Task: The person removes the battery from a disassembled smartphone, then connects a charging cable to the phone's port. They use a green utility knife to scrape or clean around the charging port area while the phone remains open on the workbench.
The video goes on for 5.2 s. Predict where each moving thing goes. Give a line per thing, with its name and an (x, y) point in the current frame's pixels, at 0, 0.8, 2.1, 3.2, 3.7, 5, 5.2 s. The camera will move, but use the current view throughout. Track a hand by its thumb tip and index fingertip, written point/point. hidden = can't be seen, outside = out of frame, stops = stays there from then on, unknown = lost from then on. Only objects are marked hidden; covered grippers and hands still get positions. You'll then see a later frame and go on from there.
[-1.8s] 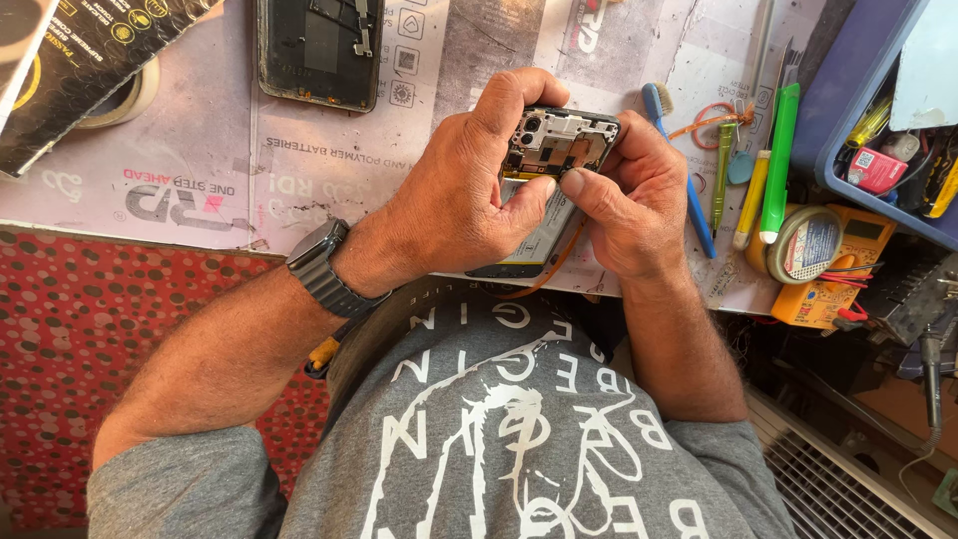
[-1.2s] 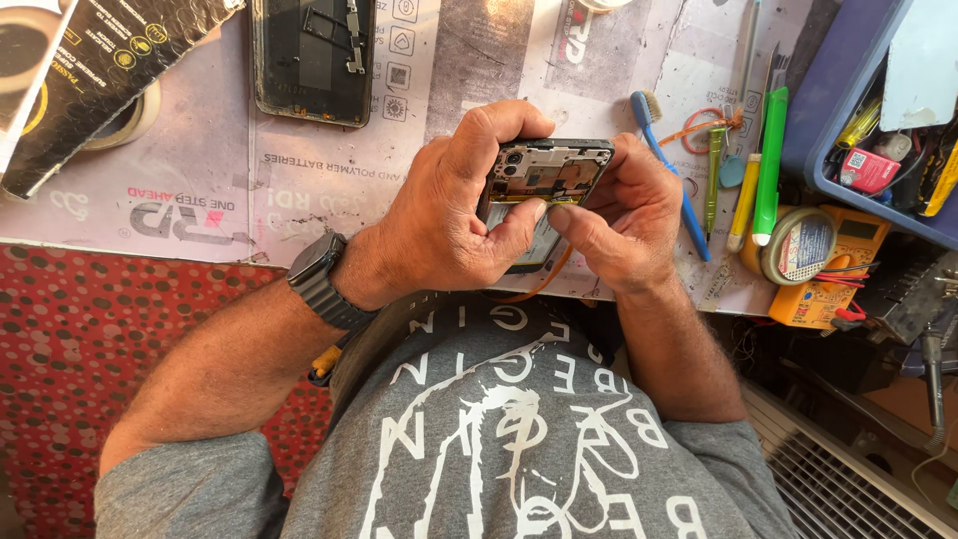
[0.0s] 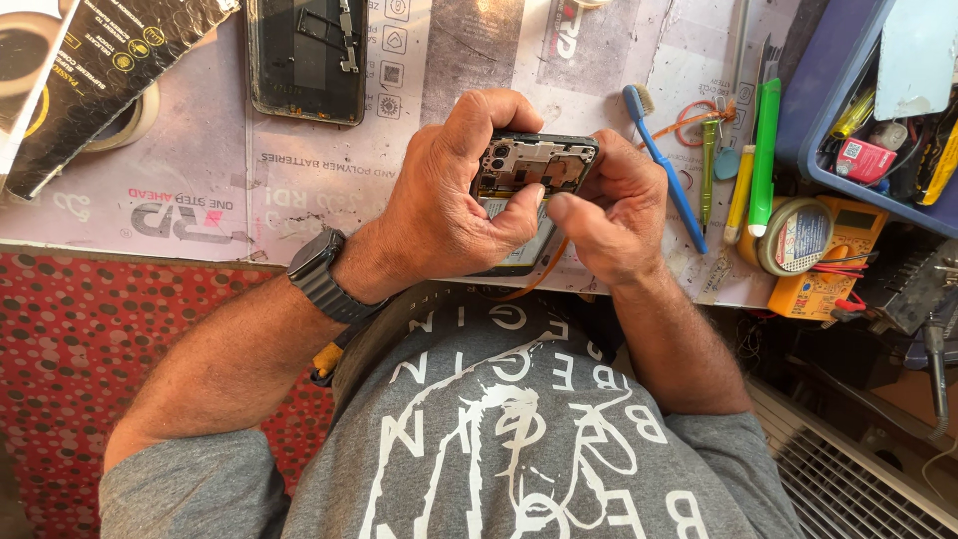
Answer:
opened smartphone body: (524, 195) (525, 186) (523, 184) (521, 188) (520, 187) (523, 156) (523, 155)
silver phone battery with yellow edges: (524, 243) (521, 230) (521, 233) (518, 237) (518, 236) (527, 190) (524, 189)
left hand: (535, 190)/(525, 118) (530, 173)/(529, 104) (537, 172)/(525, 108) (534, 174)/(529, 111) (539, 174)/(523, 117) (507, 109)/(492, 62) (502, 110)/(494, 58)
right hand: (559, 201)/(562, 176) (558, 172)/(558, 152) (561, 175)/(553, 149) (557, 178)/(553, 159) (557, 175)/(553, 159) (531, 160)/(562, 102) (533, 135)/(568, 117)

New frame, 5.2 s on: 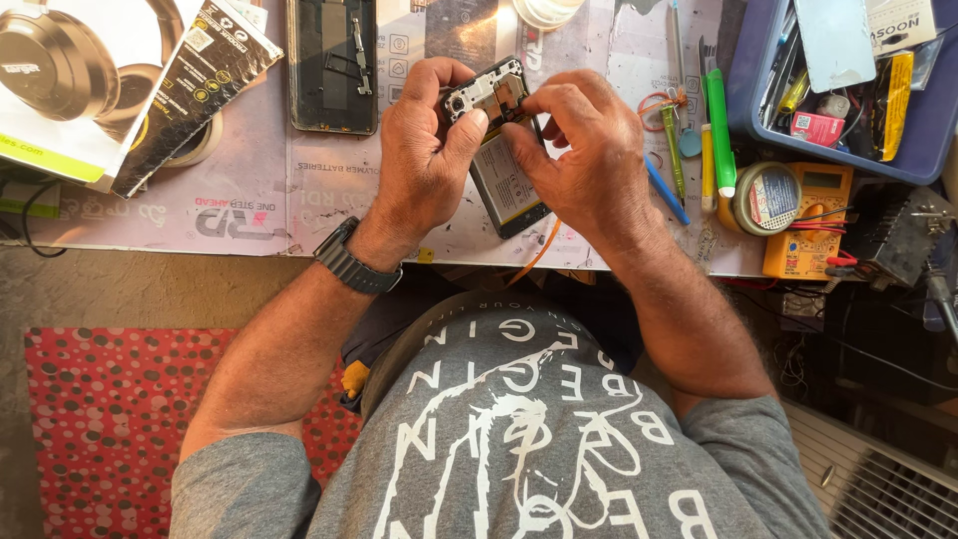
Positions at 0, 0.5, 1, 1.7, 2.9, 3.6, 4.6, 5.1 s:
opened smartphone body: (500, 147) (497, 141) (500, 138) (491, 137) (479, 110) (510, 97) (513, 121) (480, 176)
silver phone battery with yellow edges: (506, 174) (506, 165) (512, 161) (502, 160) hidden (499, 144) (513, 156) (545, 180)
left hand: (479, 115)/(469, 82) (466, 122)/(461, 76) (487, 117)/(476, 82) (471, 107)/(467, 78) (384, 64)/(511, 61) (402, 70)/(515, 63) (470, 85)/(473, 87) (457, 132)/(453, 91)
right hand: (505, 131)/(526, 109) (525, 209)/(546, 170) (630, 181)/(648, 167) (639, 160)/(667, 129) (496, 193)/(521, 102) (535, 159)/(545, 93) (533, 174)/(538, 169) (578, 197)/(580, 159)

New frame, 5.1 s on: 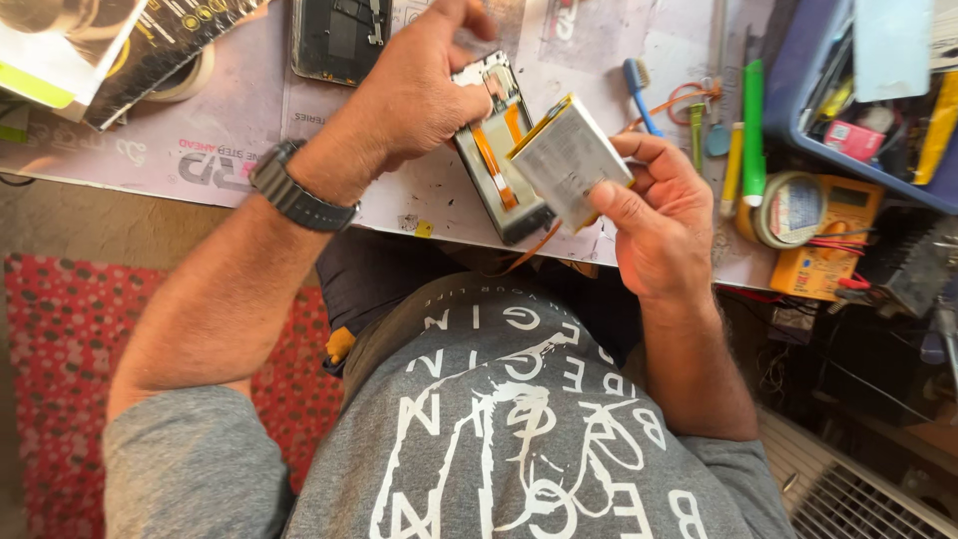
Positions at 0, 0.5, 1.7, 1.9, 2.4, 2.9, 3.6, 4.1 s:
opened smartphone body: (500, 150) (502, 178) (508, 182) stops
silver phone battery with yellow edges: (570, 163) (520, 193) stops
left hand: (481, 98)/(482, 50) (477, 141)/(496, 122) (478, 151)/(505, 134) (481, 151)/(504, 132) (489, 151)/(501, 136) (497, 152)/(501, 139) (496, 150)/(504, 141) (499, 151)/(506, 131)
right hand: (604, 186)/(611, 144) (530, 250)/(547, 178) (532, 238)/(543, 172) (531, 240)/(542, 170) (529, 240)/(537, 171) (524, 250)/(534, 178) (520, 249)/(535, 178) (514, 253)/(535, 181)

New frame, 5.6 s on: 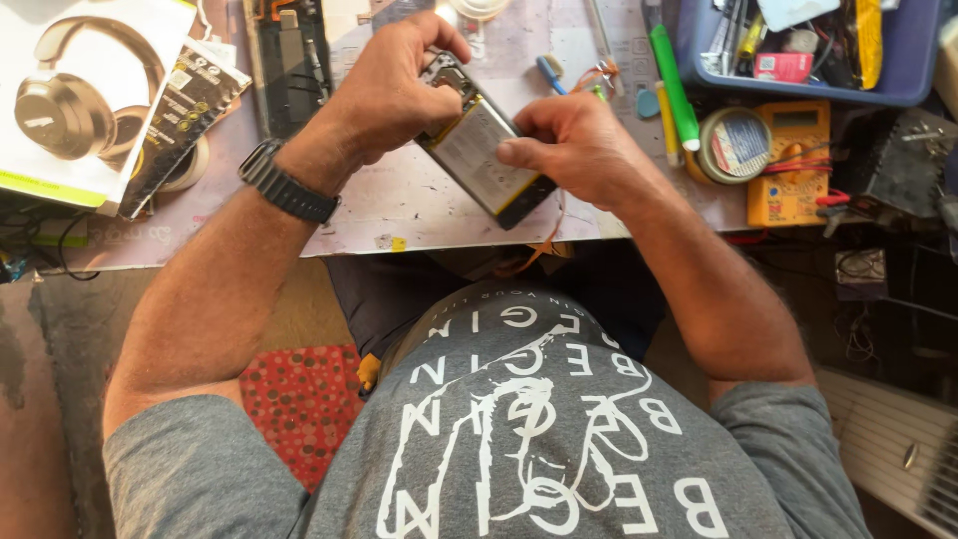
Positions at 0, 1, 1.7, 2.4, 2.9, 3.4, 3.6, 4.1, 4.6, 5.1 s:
opened smartphone body: (479, 142) (696, 123) (824, 236) (625, 184) (545, 165) (574, 158) stops
silver phone battery with yellow edges: (485, 156) (616, 132) (651, 194) (532, 154) (483, 155) (507, 140) stops
left hand: (456, 98)/(467, 59) (443, 104)/(451, 51) (393, 125)/(407, 89) (356, 94)/(364, 65) (366, 106)/(345, 100) (336, 122)/(311, 92) (356, 137)/(331, 108) (383, 144)/(358, 121) (432, 156)/(413, 125) (443, 164)/(426, 137)
right hand: (499, 153)/(504, 145) (587, 208)/(602, 187) (684, 295)/(679, 296) outside unknown

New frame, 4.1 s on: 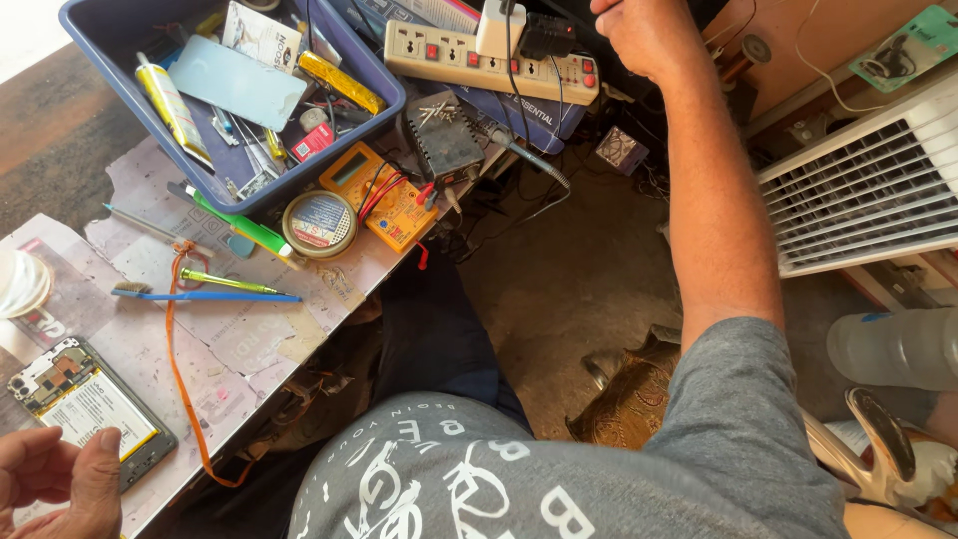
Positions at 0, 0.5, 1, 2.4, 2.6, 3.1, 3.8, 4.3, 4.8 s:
black power adapter with thin cord: (549, 36) (553, 32) (552, 26) (600, 135) (453, 203) (244, 145) stops
white charger plug: (500, 28) (500, 28) (500, 28) (500, 28) (500, 28) (485, 53) (516, 37) (597, 35) (557, 39)
black charging cable: (515, 87) (515, 87) (515, 87) (515, 87) (515, 87) (525, 94) (534, 101) (637, 96) (588, 99)
left hand: (108, 451)/(68, 457) (134, 433)/(89, 431) (143, 432)/(107, 430) (197, 394)/(162, 389) (269, 377)/(236, 361) (305, 381)/(275, 351) (528, 126)/(493, 64) (527, 102)/(552, 90) (453, 45)/(468, 20)
right hand: (605, 24)/(605, 17) (564, 50)/(570, 3) (557, 55)/(557, 9) (627, 157)/(614, 133) (469, 220)/(478, 196) (488, 46)/(490, 54) (513, 46)/(520, 48) (615, 21)/(612, 29) (557, 53)/(569, 29)

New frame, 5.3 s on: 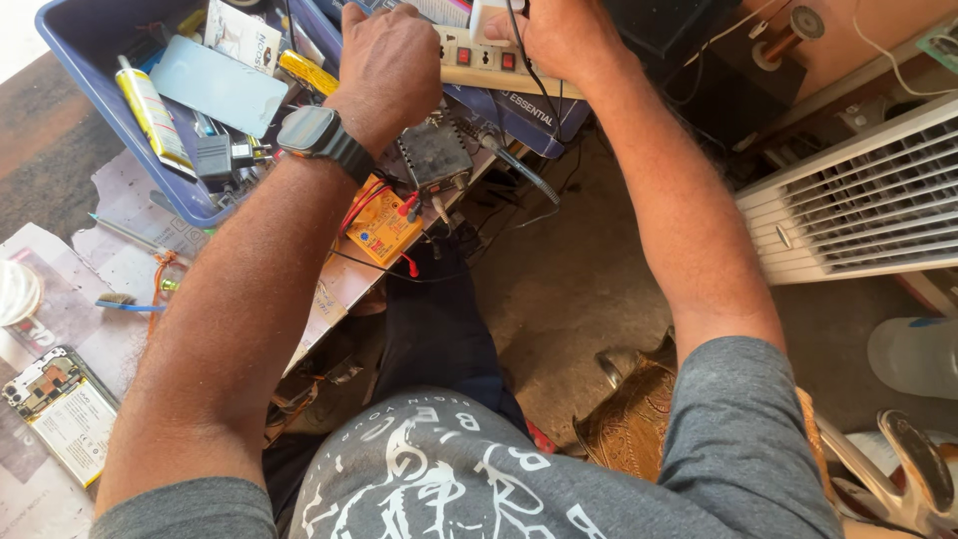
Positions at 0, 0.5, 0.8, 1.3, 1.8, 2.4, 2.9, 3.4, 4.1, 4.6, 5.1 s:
white charger plug: (494, 19) (494, 23) (497, 29) (492, 34) (486, 48) (481, 22) (483, 22) (486, 31) hidden hidden hidden
black charging cable: (536, 78) (537, 82) (537, 85) (533, 88) (528, 107) (525, 84) (532, 85) (531, 92) hidden hidden (615, 307)
left hand: (413, 79)/(424, 66) (420, 80)/(428, 66) (419, 90)/(426, 73) (418, 91)/(428, 75) (426, 81)/(436, 62) (425, 76)/(446, 68) (422, 81)/(449, 66) (428, 85)/(447, 71) (478, 197)/(480, 180) (499, 405)/(501, 383) (579, 392)/(606, 364)
right hand: (486, 30)/(508, 2) (487, 34)/(514, 6) (493, 38)/(511, 6) (507, 29)/(523, 25) (525, 63)/(516, 46) (484, 39)/(501, 2) (482, 37)/(508, 24) (481, 50)/(507, 26) (538, 137)/(542, 142) unknown

